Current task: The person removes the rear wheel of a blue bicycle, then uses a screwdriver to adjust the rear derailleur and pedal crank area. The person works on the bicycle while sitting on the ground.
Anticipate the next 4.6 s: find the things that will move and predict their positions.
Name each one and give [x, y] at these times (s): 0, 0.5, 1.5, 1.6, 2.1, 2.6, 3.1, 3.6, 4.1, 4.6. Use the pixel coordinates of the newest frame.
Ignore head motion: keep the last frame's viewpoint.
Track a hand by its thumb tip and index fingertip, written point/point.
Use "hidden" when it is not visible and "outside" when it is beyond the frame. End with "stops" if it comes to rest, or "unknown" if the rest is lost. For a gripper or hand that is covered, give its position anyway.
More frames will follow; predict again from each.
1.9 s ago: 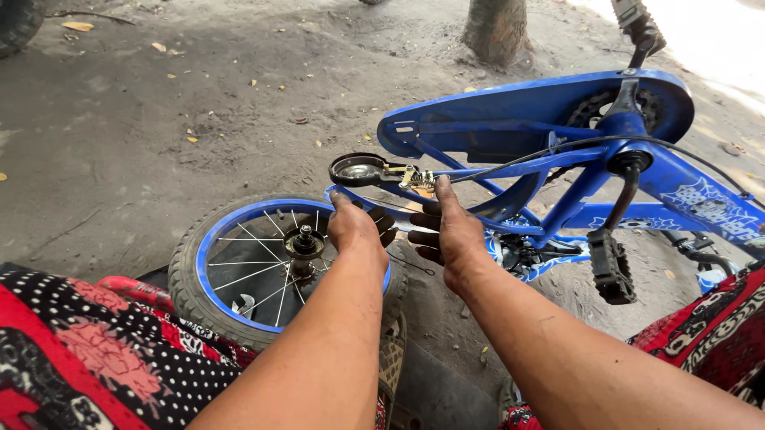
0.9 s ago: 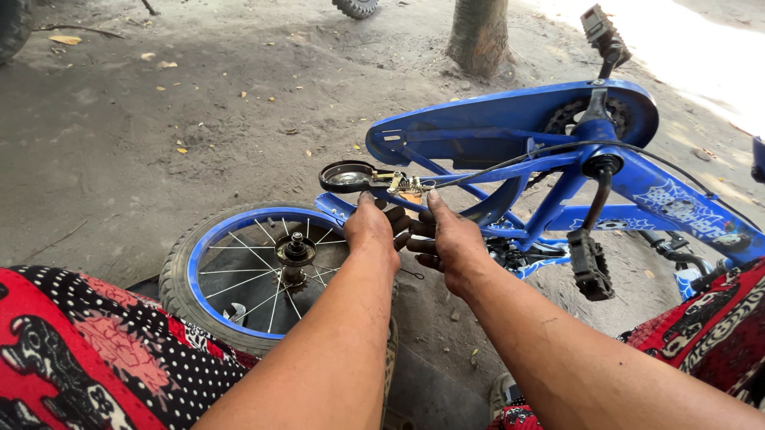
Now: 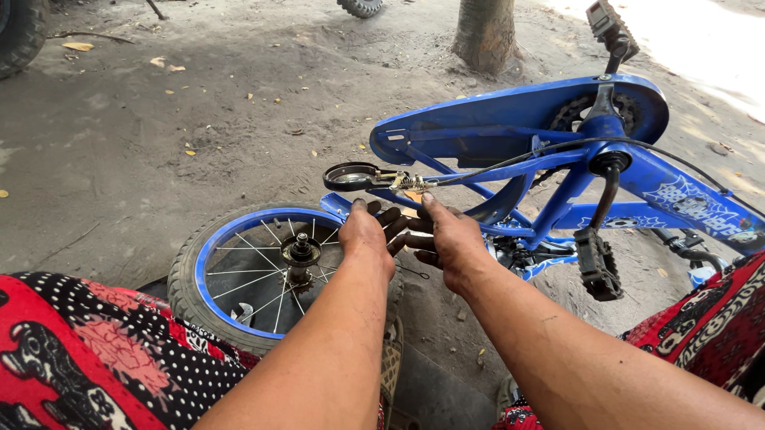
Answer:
small bicycle wheel with blue rim: [290, 265] [290, 269] [270, 273] [253, 261] [214, 214] [259, 259] [233, 254] [209, 241] [171, 254] [143, 182]
left hand: [358, 201]/[375, 204] [315, 235]/[317, 243] [257, 257]/[252, 270] [240, 243]/[232, 264] [176, 199]/[188, 220] [224, 214]/[214, 238] [188, 216]/[169, 253] [134, 263]/[171, 270] [99, 288]/[134, 296] [96, 218]/[137, 204]
right hand: [428, 196]/[416, 212] [423, 212]/[403, 236] [369, 288]/[370, 296] [356, 287]/[357, 295] [330, 274]/[332, 271] [360, 257]/[367, 258] [353, 268]/[348, 282] [329, 266]/[328, 274] [300, 261]/[305, 241] [286, 204]/[297, 158]

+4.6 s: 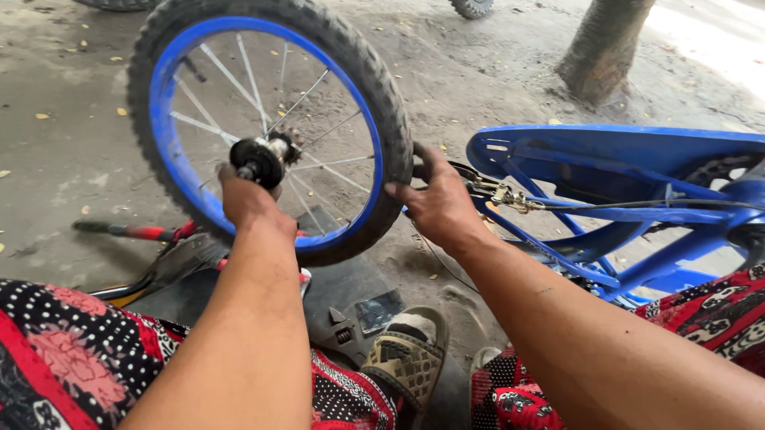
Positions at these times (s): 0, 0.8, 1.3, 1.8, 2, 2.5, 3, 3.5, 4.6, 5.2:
small bicycle wheel with blue rim: [270, 134] [300, 84] [359, 72] [433, 105] [450, 112] [468, 127] stops
left hand: [216, 156]/[247, 152] [243, 115]/[260, 103] [329, 122]/[347, 121] [399, 126]/[413, 128] [416, 133]/[432, 132] [437, 140]/[443, 150] [443, 141]/[445, 154] [442, 146]/[438, 163] [431, 157]/[438, 162] [435, 158]/[441, 155]
right hand: [389, 188]/[408, 146] [412, 162]/[429, 113] [483, 117]/[499, 84] [546, 147]/[568, 128] [563, 158]/[589, 124] [583, 175]/[606, 148] [571, 179]/[610, 163] [574, 182]/[607, 166] [567, 160]/[617, 159] [565, 179]/[605, 168]

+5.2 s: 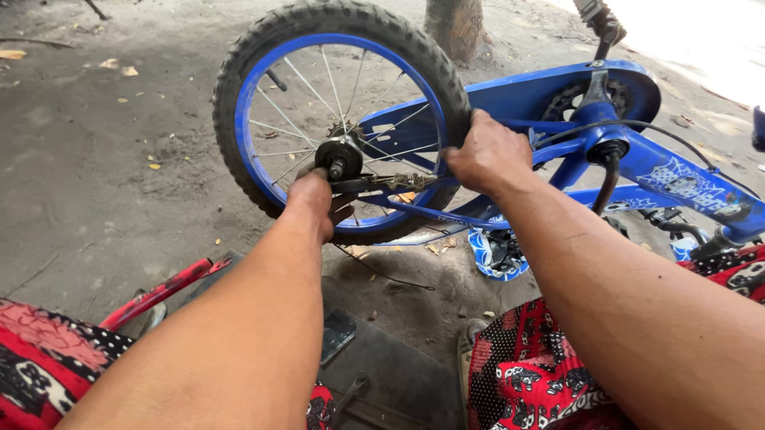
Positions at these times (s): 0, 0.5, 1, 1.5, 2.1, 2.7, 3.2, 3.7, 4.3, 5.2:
small bicycle wheel with blue rim: [342, 129] [341, 132] [341, 132] [340, 129] [340, 130] [339, 128] [348, 125] [371, 119] [361, 118] [361, 117]
black band brake with cable: [361, 184] [358, 185] [357, 184] [358, 184] [362, 183] [357, 186] [358, 184] [362, 183] [378, 182] [378, 182]
left hand: [322, 169]/[328, 163] [325, 170]/[330, 165] [325, 171]/[330, 164] [325, 169]/[330, 165] [320, 166]/[326, 163] [320, 163]/[329, 164] [316, 173]/[327, 174] [318, 172]/[335, 180] [349, 165]/[334, 175] [350, 161]/[326, 164]
right hand: [445, 153]/[476, 130] [444, 153]/[472, 127] [444, 150]/[470, 128] [445, 151]/[471, 129] [410, 135]/[422, 132] [366, 119]/[360, 124] [381, 92]/[374, 98] [394, 75]/[386, 83] [388, 85]/[378, 93] [408, 86]/[396, 91]

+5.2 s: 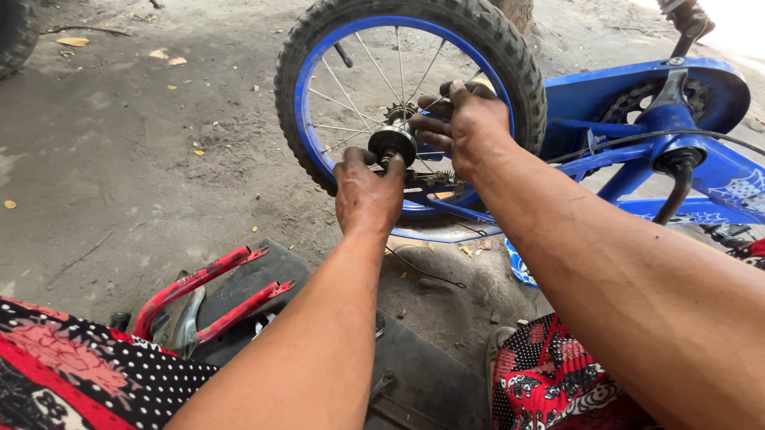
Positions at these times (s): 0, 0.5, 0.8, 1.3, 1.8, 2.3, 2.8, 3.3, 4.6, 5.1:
right hand: [459, 82]/[446, 87] [462, 88]/[448, 95] [467, 92]/[452, 96] [468, 96]/[455, 100] stops

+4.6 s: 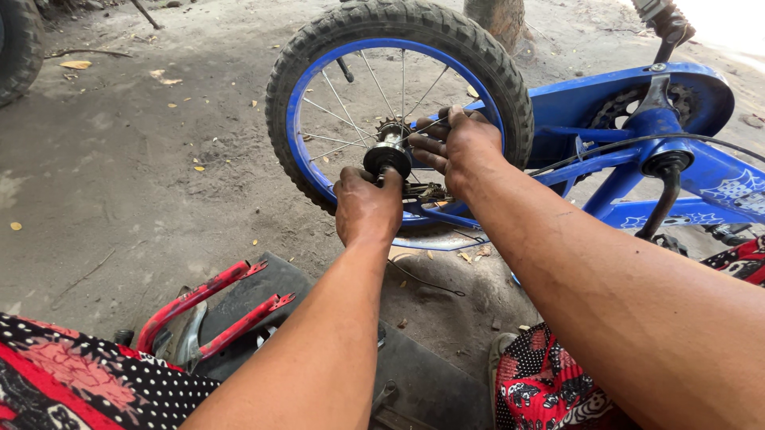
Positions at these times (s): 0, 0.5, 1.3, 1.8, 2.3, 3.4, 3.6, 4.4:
small bicycle wheel with blue rim: [397, 125] [396, 125] [397, 125] [397, 126] [395, 127] [384, 134] [383, 133] [276, 125]
black band brake with cable: [415, 190] [415, 190] [415, 190] [390, 192] [395, 192] [392, 189] [389, 187] [376, 192]
left hand: [389, 174]/[365, 182] [393, 180]/[365, 185] [362, 163]/[366, 184] [321, 192]/[346, 186] [359, 171]/[360, 177] [349, 169]/[361, 193] [350, 168]/[367, 186] [253, 167]/[278, 167]
right hand: [458, 108]/[444, 113] [459, 107]/[443, 114] [460, 107]/[442, 113] [458, 108]/[442, 114] [449, 113]/[435, 115] [441, 104]/[422, 123] [443, 107]/[422, 123] [353, 100]/[333, 116]

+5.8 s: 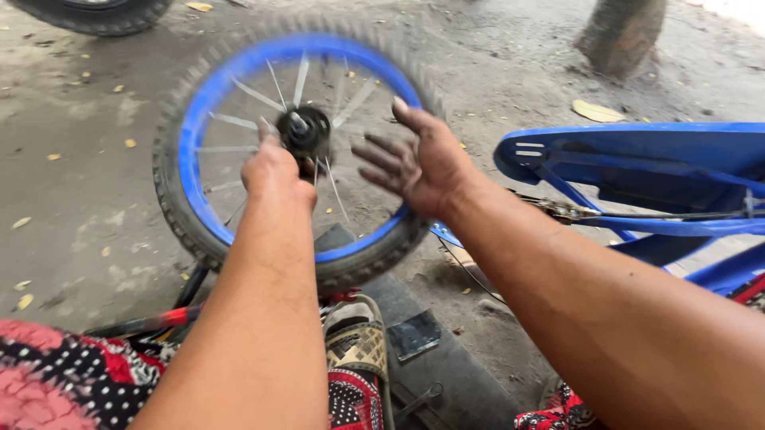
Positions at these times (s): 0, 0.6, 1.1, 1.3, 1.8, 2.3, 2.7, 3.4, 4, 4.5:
small bicycle wheel with blue rim: [301, 153] [328, 232] [329, 217] [330, 220] [330, 220] [330, 220] [330, 220] [330, 220] [330, 220] hidden
left hand: [258, 123]/[279, 134] [299, 196]/[314, 203] [306, 191]/[315, 192] [353, 193]/[363, 188] [412, 224]/[424, 217] [383, 317]/[392, 321] [370, 310]/[372, 320] [498, 255]/[516, 272] outside outside
right hand: [400, 104]/[394, 116] [394, 210]/[391, 219] [399, 216]/[392, 222] [413, 237]/[402, 247] [460, 252]/[450, 262] [434, 303]/[430, 312] [436, 313]/[433, 324] [623, 271]/[559, 275] outside outside

